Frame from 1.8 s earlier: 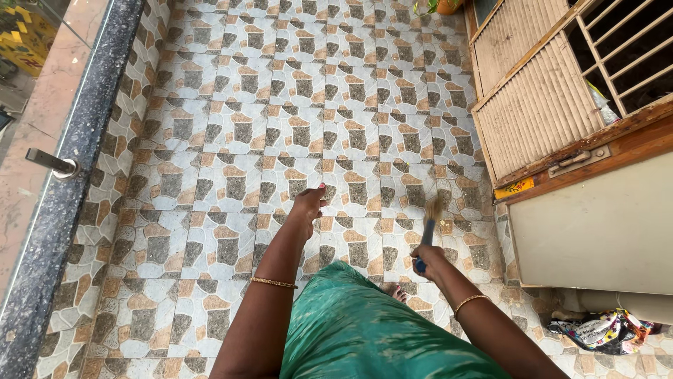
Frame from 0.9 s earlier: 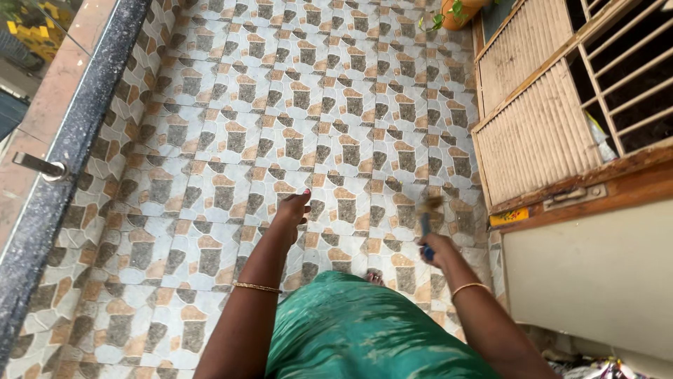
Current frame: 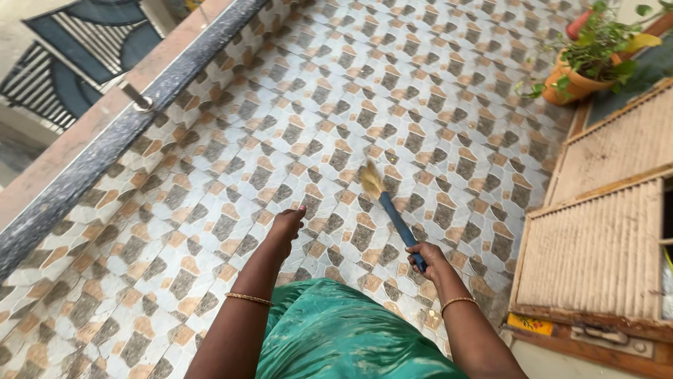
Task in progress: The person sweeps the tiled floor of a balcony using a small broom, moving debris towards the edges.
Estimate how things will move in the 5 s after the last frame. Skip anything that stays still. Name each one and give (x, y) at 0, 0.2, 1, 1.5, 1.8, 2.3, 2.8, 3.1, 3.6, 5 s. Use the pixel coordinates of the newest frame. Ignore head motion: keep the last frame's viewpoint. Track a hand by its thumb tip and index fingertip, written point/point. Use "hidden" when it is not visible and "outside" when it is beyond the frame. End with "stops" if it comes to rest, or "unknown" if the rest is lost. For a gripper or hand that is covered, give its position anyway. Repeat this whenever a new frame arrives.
small straw broom with blue handle: (390, 210) (393, 219) (283, 283) (307, 294) (303, 292) (354, 261) (339, 280) (284, 270) outside (211, 303)
left hand: (304, 207)/(303, 215) (294, 219)/(293, 226) (260, 275)/(264, 273) (206, 315)/(214, 312) (222, 308)/(229, 305) (242, 292)/(247, 291) (255, 296)/(258, 294) (282, 295)/(306, 308) outside (201, 345)/(208, 347)
right hand: (406, 250)/(409, 251) (400, 253)/(403, 252) (323, 313)/(328, 310) (340, 294)/(346, 293) (339, 306)/(342, 299) (379, 289)/(383, 287) (367, 299)/(371, 297) (290, 307)/(296, 316) (282, 314)/(283, 310) (284, 276)/(288, 262)

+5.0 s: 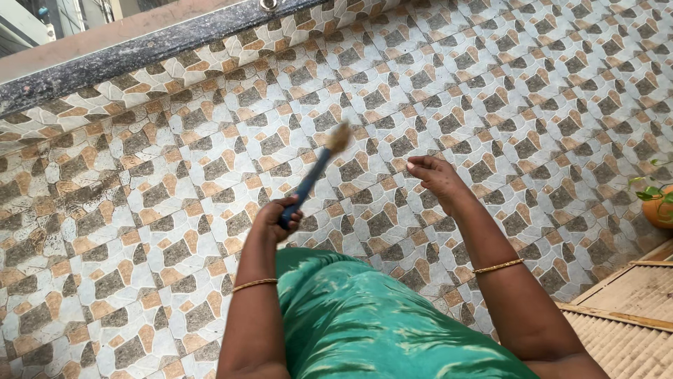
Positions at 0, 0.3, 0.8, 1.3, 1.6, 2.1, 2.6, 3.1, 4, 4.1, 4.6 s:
small straw broom with blue handle: (317, 172) (242, 193) (295, 171) (270, 206) (269, 161) (277, 184) (204, 165) (261, 157) (232, 127) (205, 136) (267, 156)
left hand: (295, 197)/(295, 204) (263, 211)/(264, 217) (280, 197)/(281, 203) (278, 223)/(276, 227) (256, 192)/(259, 199) (278, 204)/(278, 210) (224, 196)/(229, 203) (243, 191)/(247, 199) (219, 170)/(221, 179) (212, 174)/(214, 183) (233, 193)/(232, 201)
right hand: (408, 166)/(408, 163) (405, 173)/(405, 169) (399, 175)/(400, 168) (397, 171)/(399, 168) (393, 157)/(394, 153) (321, 154)/(331, 155) (303, 135)/(304, 143) (290, 119)/(286, 133) (298, 98)/(293, 115) (301, 98)/(295, 115) (295, 103)/(289, 119)

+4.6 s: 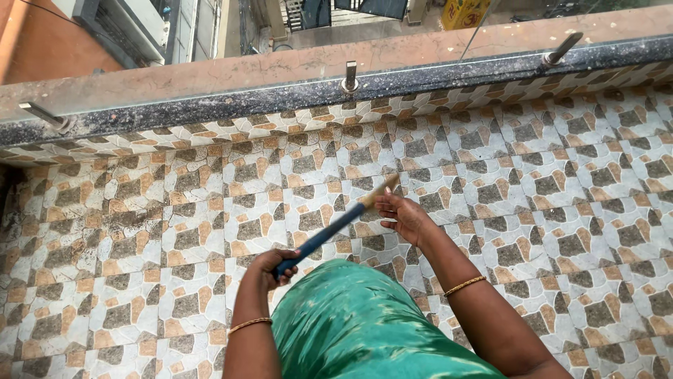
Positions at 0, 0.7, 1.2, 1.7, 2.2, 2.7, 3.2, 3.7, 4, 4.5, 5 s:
small straw broom with blue handle: (340, 223) (311, 215) (226, 228) (293, 188) (276, 205) (404, 200) (336, 222) (404, 219) (387, 245) (404, 217) (408, 224)
left hand: (298, 252)/(294, 258) (285, 247)/(284, 253) (243, 249)/(244, 253) (268, 229)/(267, 236) (284, 231)/(283, 237) (391, 226)/(395, 237) (300, 201)/(308, 200) (335, 200)/(337, 202) (353, 192)/(355, 197) (352, 193)/(352, 194) (335, 189)/(336, 189)
right hand: (387, 189)/(375, 200) (385, 184)/(374, 194) (379, 192)/(371, 201) (380, 188)/(372, 197) (423, 225)/(412, 233) (392, 218)/(390, 238) (352, 240)/(353, 245) (389, 254)/(393, 253) (409, 262)/(409, 266) (388, 251)/(393, 250) (401, 242)/(404, 245)

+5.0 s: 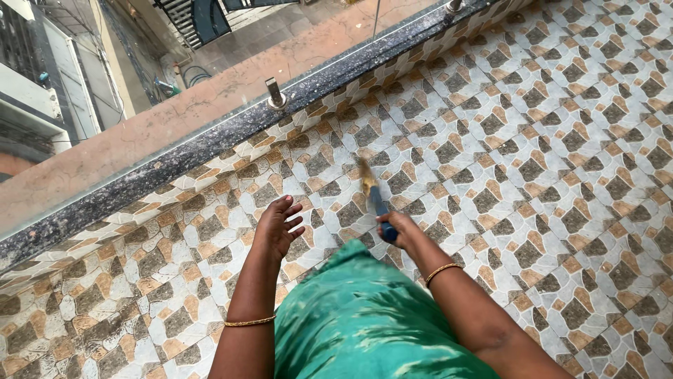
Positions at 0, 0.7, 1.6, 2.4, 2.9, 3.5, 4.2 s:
small straw broom with blue handle: (375, 198) (381, 191) (345, 175) (395, 175) (397, 196) (426, 176) (405, 183)
left hand: (290, 198)/(291, 197) (289, 190)/(292, 191) (254, 187)/(258, 190) (351, 146)/(353, 148) (385, 137)/(385, 142) (392, 130)/(393, 133) (378, 128)/(378, 131)
right hand: (376, 218)/(380, 219) (366, 220)/(370, 222) (353, 190)/(356, 195) (411, 203)/(412, 207) (423, 221)/(425, 223) (441, 215)/(441, 216) (421, 215)/(423, 218)

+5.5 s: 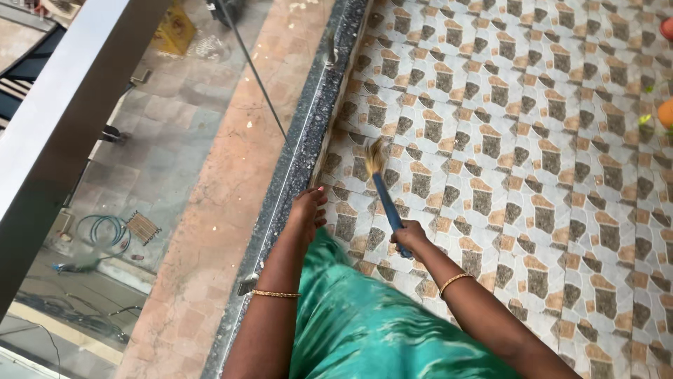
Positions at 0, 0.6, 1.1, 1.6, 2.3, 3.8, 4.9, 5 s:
small straw broom with blue handle: (385, 196) (396, 196) (418, 210) (442, 225) (534, 312) (529, 285) (494, 274) (490, 257)
left hand: (323, 187)/(323, 187) (351, 179)/(350, 180) (363, 180)/(362, 179) (395, 187)/(392, 185) (479, 243)/(456, 227) (506, 253)/(475, 237) (511, 245)/(482, 232) (519, 248)/(491, 236)
right hand: (392, 238)/(392, 233) (428, 242)/(427, 235) (452, 257)/(449, 241) (476, 269)/(476, 264) (510, 306)/(514, 309) (503, 289)/(503, 294) (488, 289)/(494, 294) (486, 283)/(487, 285)

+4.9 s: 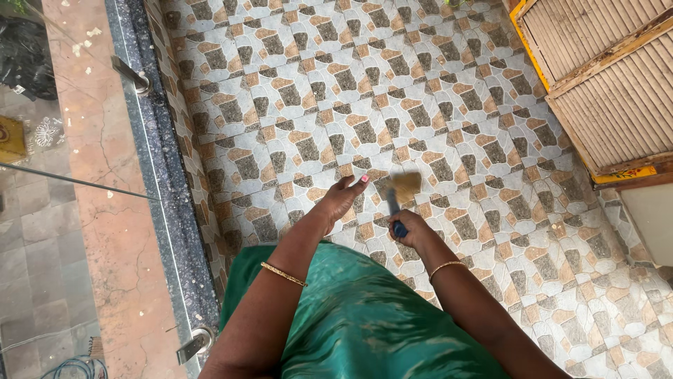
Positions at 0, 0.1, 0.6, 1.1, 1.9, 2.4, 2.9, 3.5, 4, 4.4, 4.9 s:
small straw broom with blue handle: (395, 202) (383, 191) (424, 195) (405, 186) (427, 162) (387, 163) (429, 183) (476, 171) (481, 152) (501, 186) (512, 129)
left hand: (367, 179)/(352, 177) (373, 178)/(360, 176) (372, 174)/(362, 174) (357, 171)/(350, 172) (375, 179)/(367, 177) (386, 178)/(378, 176) (415, 171)/(408, 176) (436, 169)/(418, 163) (465, 144)/(451, 149) (470, 140)/(454, 147) (488, 121)/(465, 130)
right hand: (396, 217)/(403, 219) (390, 214)/(392, 215) (412, 212)/(413, 212) (385, 217)/(389, 218) (422, 204)/(422, 205) (418, 205)/(419, 205) (432, 202)/(432, 203) (464, 195)/(467, 198) (495, 195)/(493, 198) (496, 193)/(499, 196) (509, 172)/(511, 175)

